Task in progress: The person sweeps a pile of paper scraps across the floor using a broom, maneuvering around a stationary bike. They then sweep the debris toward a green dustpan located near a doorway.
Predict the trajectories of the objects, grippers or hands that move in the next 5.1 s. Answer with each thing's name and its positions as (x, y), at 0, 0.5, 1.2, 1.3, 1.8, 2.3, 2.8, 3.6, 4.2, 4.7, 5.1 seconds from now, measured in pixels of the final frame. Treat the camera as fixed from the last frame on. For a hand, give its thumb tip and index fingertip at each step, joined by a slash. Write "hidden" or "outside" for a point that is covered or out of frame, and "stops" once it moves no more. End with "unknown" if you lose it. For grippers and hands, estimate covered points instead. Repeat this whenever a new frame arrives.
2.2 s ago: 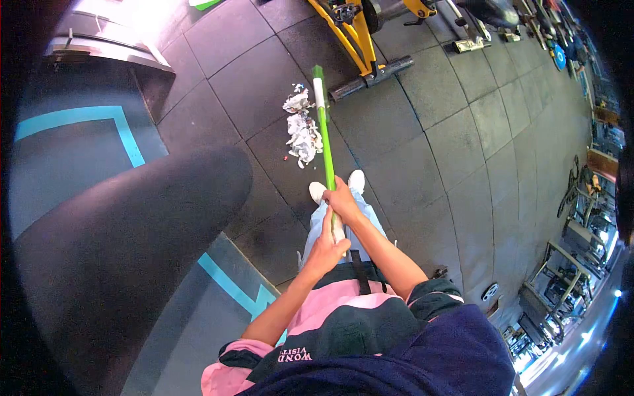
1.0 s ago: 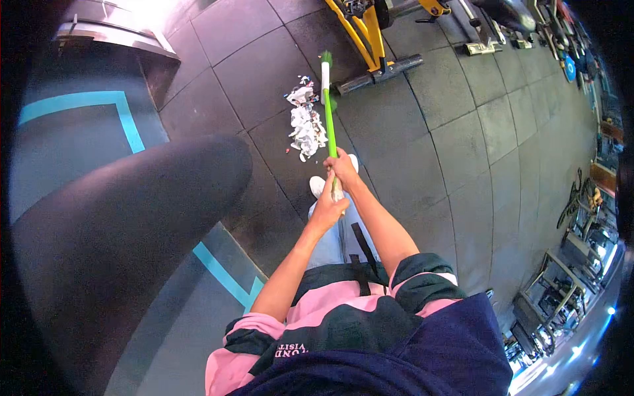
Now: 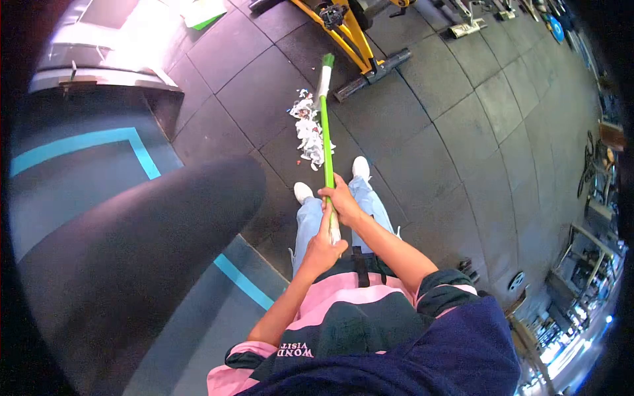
green broom: (326, 134) (329, 197) (318, 147) (323, 158) (311, 174) (302, 155) (282, 128) (273, 89) (278, 62) (300, 95) (353, 185)
pile of white paper scraps: (309, 132) (309, 132) (289, 107) (281, 104) stops
left hand: (340, 243)/(326, 208) (303, 271)/(305, 242) (296, 244)/(294, 209) (299, 258)/(298, 222) (291, 241)/(290, 215) (302, 243)/(296, 209) (316, 169)/(302, 156) (325, 99)/(307, 99) (332, 56)/(313, 61) (381, 49)/(356, 60) (376, 126)/(371, 126)
right hand: (321, 192)/(326, 176) (304, 225)/(309, 226) (289, 191)/(295, 186) (291, 201)/(297, 196) (286, 203)/(292, 201) (296, 201)/(302, 197) (300, 153)/(306, 153) (303, 101)/(309, 100) (307, 66)/(314, 64) (349, 77)/(347, 76) (371, 146)/(376, 147)

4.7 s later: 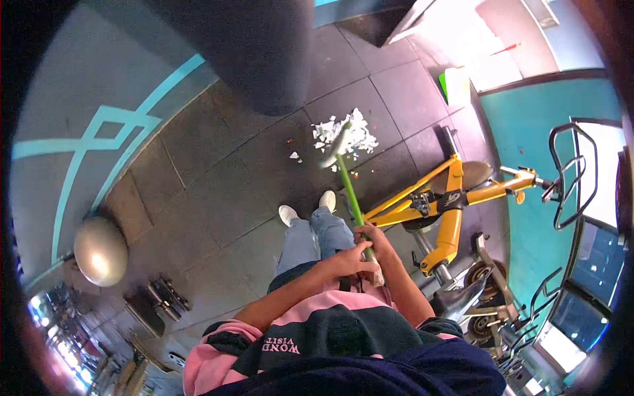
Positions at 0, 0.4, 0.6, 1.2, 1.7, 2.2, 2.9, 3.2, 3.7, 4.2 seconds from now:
green broom: (348, 183) (258, 218) (268, 209) (321, 174) (314, 178) (315, 177) (342, 164) (317, 165) (232, 166) (301, 148)
pile of white paper scraps: (349, 136) (349, 136) (349, 136) (349, 136) (349, 136) (349, 136) (336, 130) (357, 131) stops
left hand: (377, 266)/(371, 239) (311, 249)/(311, 242) (313, 227)/(308, 220) (390, 219)/(373, 206) (366, 207)/(354, 197) (394, 222)/(366, 205) (388, 198)/(370, 187) (381, 211)/(357, 193) (271, 182)/(264, 174) (333, 194)/(322, 178)
right hand: (357, 228)/(359, 225) (293, 235)/(292, 239) (296, 225)/(296, 224) (357, 201)/(356, 200) (345, 196)/(342, 197) (359, 211)/(354, 209) (366, 188)/(364, 184) (346, 195)/(345, 191) (253, 181)/(255, 181) (323, 175)/(322, 174)

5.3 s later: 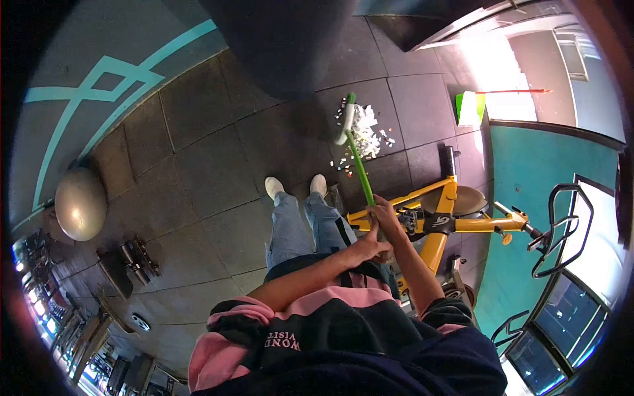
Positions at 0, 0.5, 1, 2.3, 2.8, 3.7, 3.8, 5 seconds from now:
green broom: (358, 163) (371, 175) (362, 187) (348, 177) (362, 159) (374, 174) (379, 188) (387, 200)
left hand: (391, 246)/(377, 219) (404, 236)/(391, 218) (421, 246)/(399, 227) (406, 248)/(384, 225) (398, 225)/(384, 206) (374, 255)/(365, 217) (369, 259)/(365, 223) (371, 231)/(372, 213)
right hand: (368, 207)/(369, 195) (378, 208)/(378, 202) (388, 224)/(385, 215) (374, 219)/(371, 205) (370, 198)/(372, 188) (361, 209)/(360, 202) (362, 216)/(361, 211) (366, 208)/(367, 209)

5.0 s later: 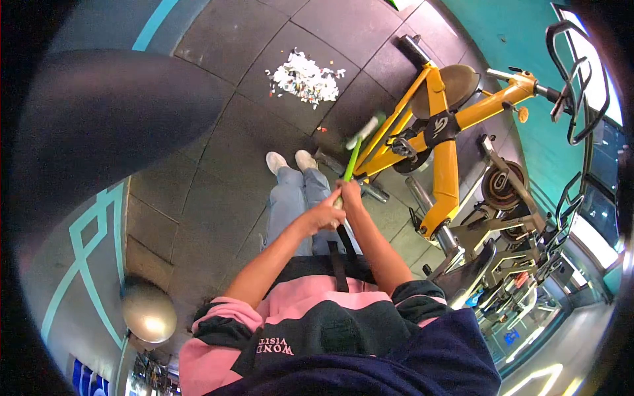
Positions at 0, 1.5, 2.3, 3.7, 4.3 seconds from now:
green broom: (352, 163) (319, 85) (309, 86) (309, 87) (321, 65)
left hand: (345, 219)/(341, 190) (309, 70)/(326, 56) (296, 63)/(305, 52) (305, 69)/(311, 52) (298, 52)/(296, 45)
right hand: (339, 182)/(340, 181) (384, 139)/(385, 138) (371, 132)/(375, 129) (351, 96)/(354, 92) (335, 93)/(328, 92)

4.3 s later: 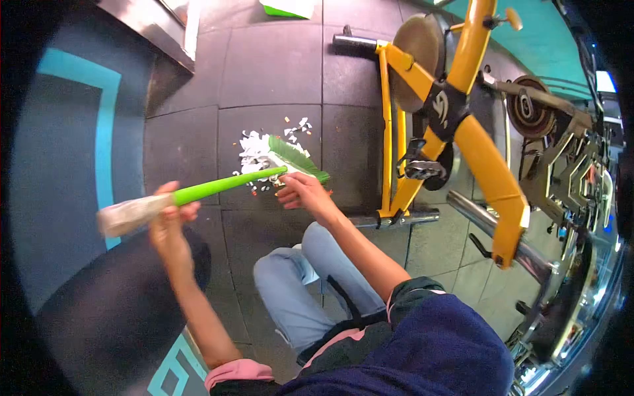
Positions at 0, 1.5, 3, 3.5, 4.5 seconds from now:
green broom: (220, 185) (345, 250) (331, 264) (351, 267) (317, 252)
left hand: (168, 208)/(174, 186) outside (401, 332)/(344, 294) (401, 322)/(375, 302) (390, 338)/(356, 304)
right hand: (289, 180)/(284, 181) (352, 279)/(354, 284) (347, 294)/(339, 298) (363, 311)/(362, 304) (348, 313)/(350, 303)

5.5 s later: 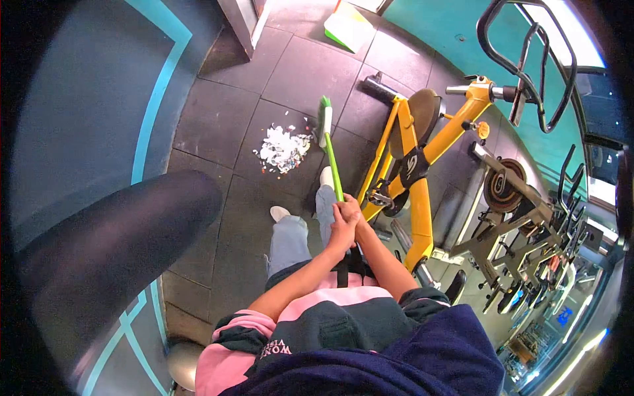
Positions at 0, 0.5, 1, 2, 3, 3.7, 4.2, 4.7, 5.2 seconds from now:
green broom: (333, 163) (331, 176) (347, 175) (329, 165) (291, 175) (282, 191) (305, 136) (273, 182) (295, 133)
pile of white paper scraps: (283, 148) (283, 148) (283, 148) (283, 148) (278, 145) (252, 157) (274, 117) (279, 107) (279, 107)
left hand: (357, 214)/(334, 205) (346, 220)/(329, 210) (366, 225)/(351, 215) (367, 231)/(347, 213) (328, 188)/(333, 185) (324, 208)/(327, 206) (354, 153)/(350, 148) (335, 176)/(313, 182) (357, 155)/(335, 153)
right hand: (335, 203)/(336, 198) (330, 210)/(331, 210) (351, 211)/(354, 210) (349, 206)/(349, 198) (329, 187)/(326, 188) (328, 203)/(322, 202) (350, 156)/(344, 156) (317, 187)/(312, 184) (335, 152)/(328, 147)

